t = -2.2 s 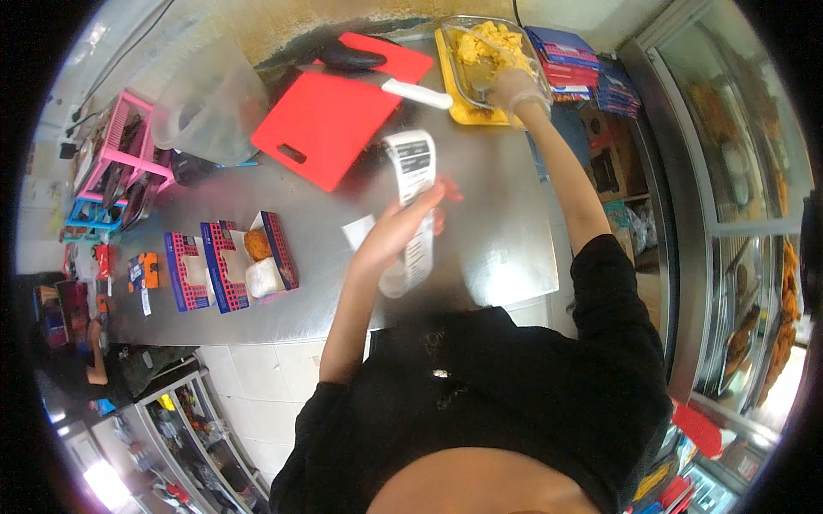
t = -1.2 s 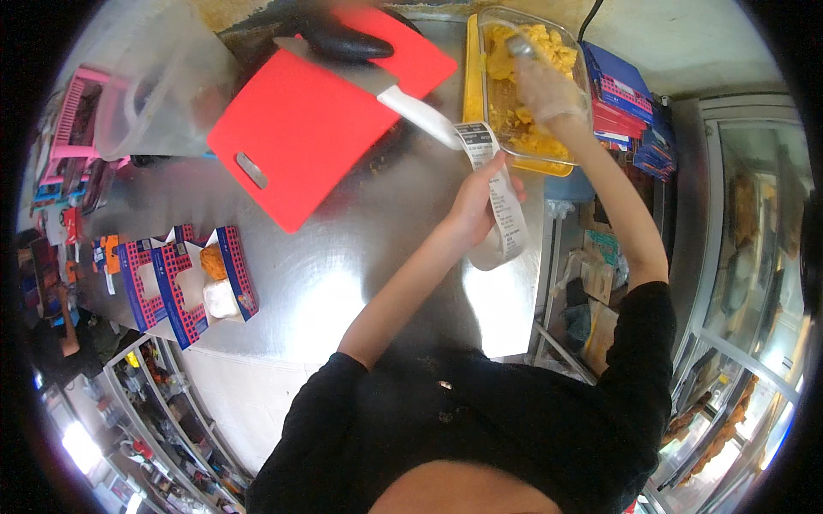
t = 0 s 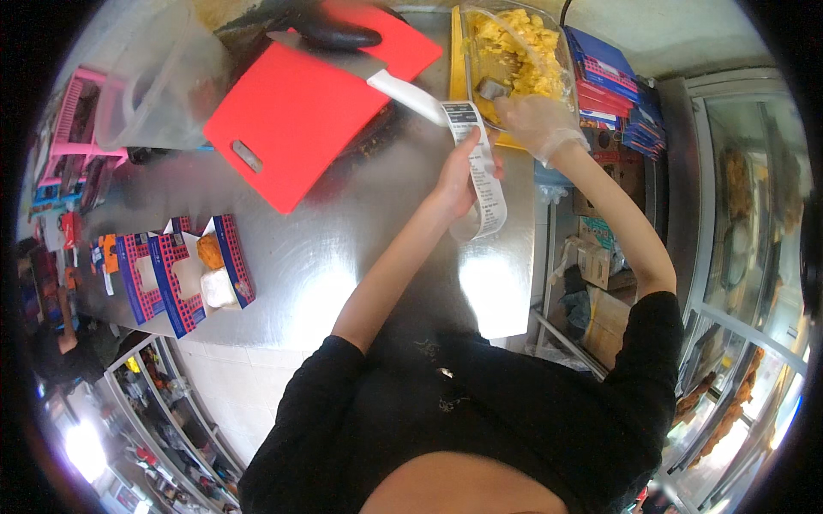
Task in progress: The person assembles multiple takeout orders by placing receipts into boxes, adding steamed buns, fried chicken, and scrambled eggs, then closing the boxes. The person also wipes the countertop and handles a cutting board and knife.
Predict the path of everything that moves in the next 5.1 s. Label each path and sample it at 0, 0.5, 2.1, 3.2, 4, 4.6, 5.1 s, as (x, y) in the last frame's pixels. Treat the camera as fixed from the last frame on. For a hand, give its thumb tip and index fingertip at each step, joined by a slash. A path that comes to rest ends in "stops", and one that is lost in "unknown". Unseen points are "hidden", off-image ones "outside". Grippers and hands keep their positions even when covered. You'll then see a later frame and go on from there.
bunch of printed receipts: (481, 170) (467, 168) (240, 331) (237, 343) (244, 330) (158, 304) (207, 333)
metal scoop: (492, 90) (497, 103) (204, 251) (538, 88) hidden hidden hidden
portion of scrambled egg: (486, 107) (489, 110) (219, 249) (213, 247) (234, 251) (158, 241) (180, 247)
pink and blue takeout box: (203, 271) (203, 271) (211, 256) (214, 256) (243, 233) (260, 230) (260, 230)
pink and blue takeout box: (140, 275) (140, 275) (140, 275) (140, 275) (140, 275) (140, 275) (164, 264)
left hand: (474, 125)/(496, 137) (455, 117)/(484, 123) (203, 281)/(214, 272) (208, 289)/(211, 275) (229, 287)/(239, 281) (174, 314)/(148, 301) (178, 273)/(191, 270)
right hand: (511, 121)/(511, 115) (512, 117)/(507, 112) (233, 258)/(225, 248) (543, 109)/(551, 114) (220, 264)/(210, 246) (142, 273)/(135, 254) (162, 265)/(161, 255)

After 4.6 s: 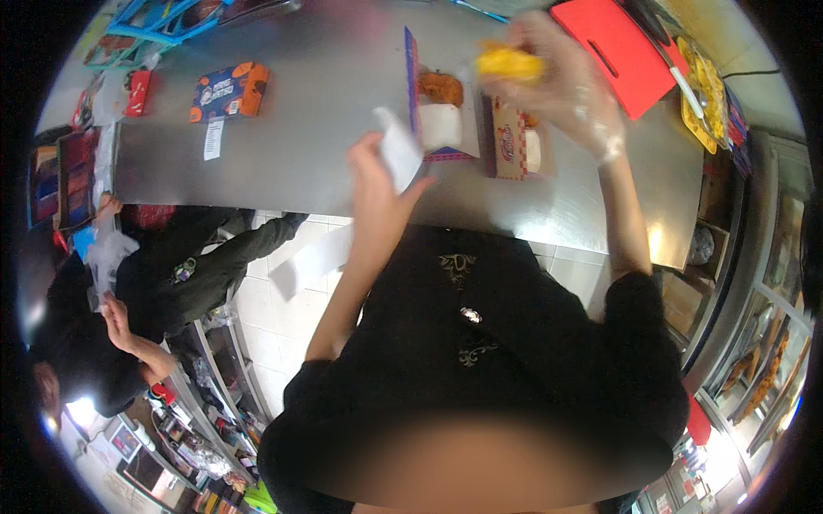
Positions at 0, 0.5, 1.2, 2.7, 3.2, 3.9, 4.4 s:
bunch of printed receipts: (396, 152) (406, 221) (345, 179) (223, 44) (237, 46) (255, 75) (232, 122)
portion of scrambled egg: (509, 64) (406, 104) (393, 77) stops
pink and blue takeout box: (437, 105) (406, 108) (379, 85) (350, 52) stops
left hand: (418, 173)/(379, 142) (395, 132)/(405, 137) (342, 86)/(344, 85) (174, 35)/outside (184, 36)/outside (219, 55)/(222, 15) (174, 96)/(201, 57)
right hand: (499, 81)/(513, 54) (390, 110)/(388, 99) (446, 65)/(424, 41) outside outside outside (388, 76)/(378, 54)

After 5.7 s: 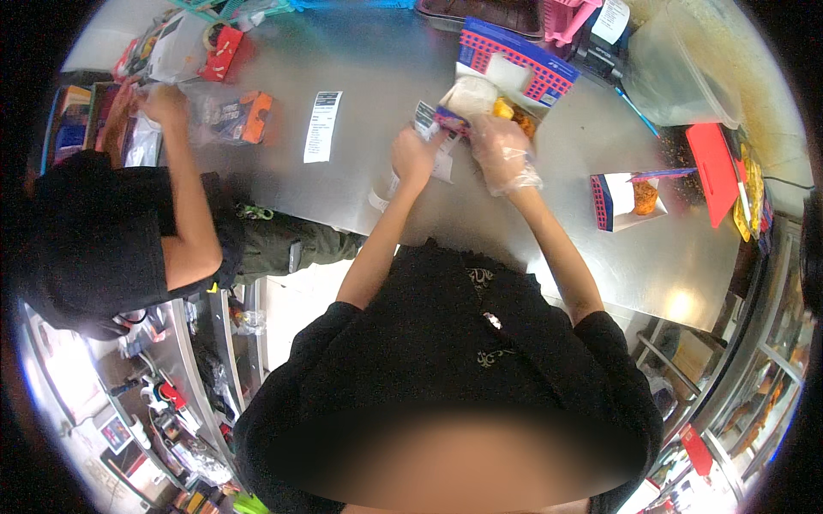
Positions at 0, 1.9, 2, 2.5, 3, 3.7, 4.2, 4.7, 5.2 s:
bunch of printed receipts: (418, 148) (338, 186) (345, 236) (367, 278) (367, 284) (348, 255) (404, 95) (398, 82) (390, 130)
pink and blue takeout box: (504, 90) (473, 106) (473, 106) (473, 106) (473, 106) (473, 106) (492, 91) (491, 91) (484, 104)
single printed receipt: (440, 148) (419, 187) stops
blue pen: (638, 112) (550, 162) (513, 177) (460, 211) (460, 208) (538, 203) (556, 192) (581, 178) (581, 178)
left hand: (446, 136)/(422, 135) (355, 194)/(369, 197) (406, 220)/(408, 190) (413, 273)/(413, 231) (410, 280)/(421, 237) (389, 243)/(383, 223) (478, 54)/(433, 28) (428, 80)/(430, 52) (410, 132)/(442, 107)
right hand: (477, 131)/(479, 127) (554, 136)/(537, 140) (521, 146)/(497, 152) (445, 178)/(449, 179) (448, 195)/(451, 191) (518, 188)/(525, 195) (523, 65)/(570, 49) (544, 107)/(558, 75) (523, 131)/(501, 90)

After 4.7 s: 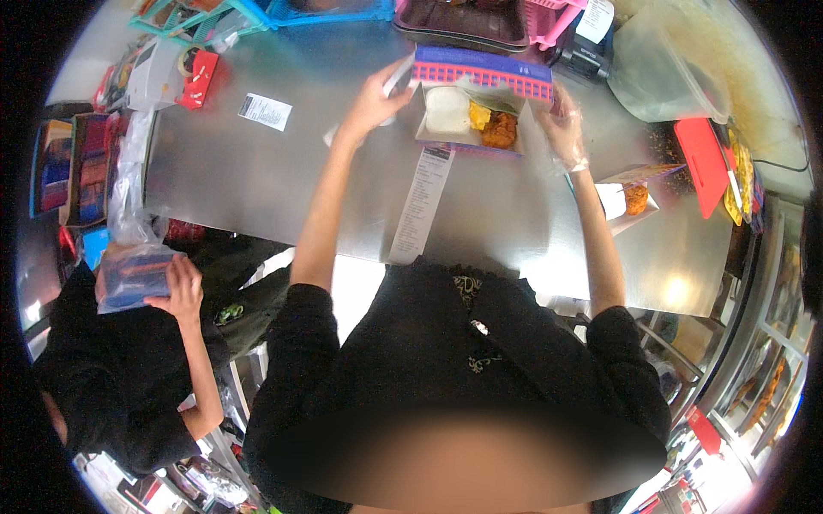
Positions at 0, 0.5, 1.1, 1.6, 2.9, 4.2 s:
bunch of printed receipts: (379, 100) (375, 149) (419, 186) (415, 182) (409, 194) (537, 217)
pink and blue takeout box: (476, 105) (470, 120) (447, 116) (448, 118) (440, 122) (423, 110)
left hand: (411, 96)/(410, 66) (396, 149)/(426, 122) (438, 134)/(430, 136) (430, 127)/(426, 125) (432, 135)/(426, 132) (589, 189)/(593, 163)
right hand: (530, 114)/(543, 81) (511, 142)/(486, 103) (447, 131)/(440, 75) (443, 133)/(439, 77) (438, 143)/(433, 84) (692, 196)/(686, 180)

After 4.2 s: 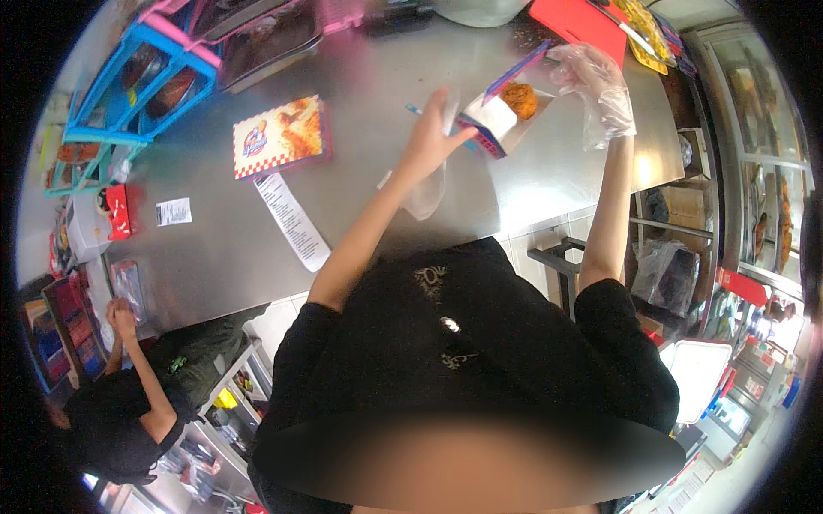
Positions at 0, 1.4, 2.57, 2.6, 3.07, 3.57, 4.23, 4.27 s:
bunch of printed receipts: (431, 173) (401, 163) (465, 204) (466, 208) (403, 223) (387, 224) (261, 249) (252, 255)
pink and blue takeout box: (505, 109) (487, 120) (464, 143) (458, 143) (398, 157) (379, 169) (272, 129) (271, 127)
left hand: (466, 119)/(457, 94) (428, 133)/(413, 118) (455, 149)/(429, 133) (448, 149)/(422, 133) (389, 171)/(352, 157) (370, 174)/(336, 164) (237, 230)/(248, 193) (220, 245)/(228, 203)
right hand: (569, 60)/(558, 50) (515, 104)/(518, 69) (459, 139)/(430, 87) (455, 140)/(427, 86) (388, 163)/(353, 96) (365, 173)/(334, 107) (286, 150)/(242, 112) (284, 152)/(238, 120)

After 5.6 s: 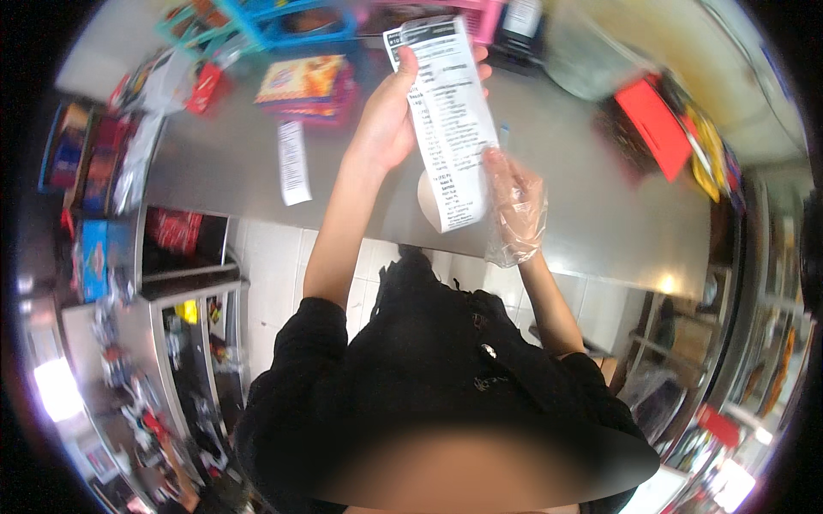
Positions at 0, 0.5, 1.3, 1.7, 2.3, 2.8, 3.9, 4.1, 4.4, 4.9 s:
bunch of printed receipts: (447, 126) (658, 274) (663, 229) (636, 196) (623, 170) (634, 171) (636, 170) (640, 186) (651, 211) (648, 198)
long printed receipt: (521, 17) (521, 17) (521, 17) (521, 17) (521, 17) (521, 17) (521, 17) (521, 17) (501, 15) (618, 149)
left hand: (403, 42)/(465, 45) (698, 213)/(706, 229) (674, 244)/(678, 219) (655, 210)/(657, 179) (630, 145)/(634, 139) (625, 132)/(632, 139) (652, 171)/(649, 167) (584, 59)/(578, 43) (500, 23)/(486, 13) (623, 187)/(620, 154)
right hand: (491, 160)/(481, 161) (657, 321)/(645, 316) (652, 256)/(646, 251) (621, 215)/(626, 205) (637, 195)/(636, 197) (646, 199)/(640, 198) (633, 196)/(627, 198) (643, 199)/(638, 198) (654, 223)/(649, 219) (652, 215)/(653, 204)

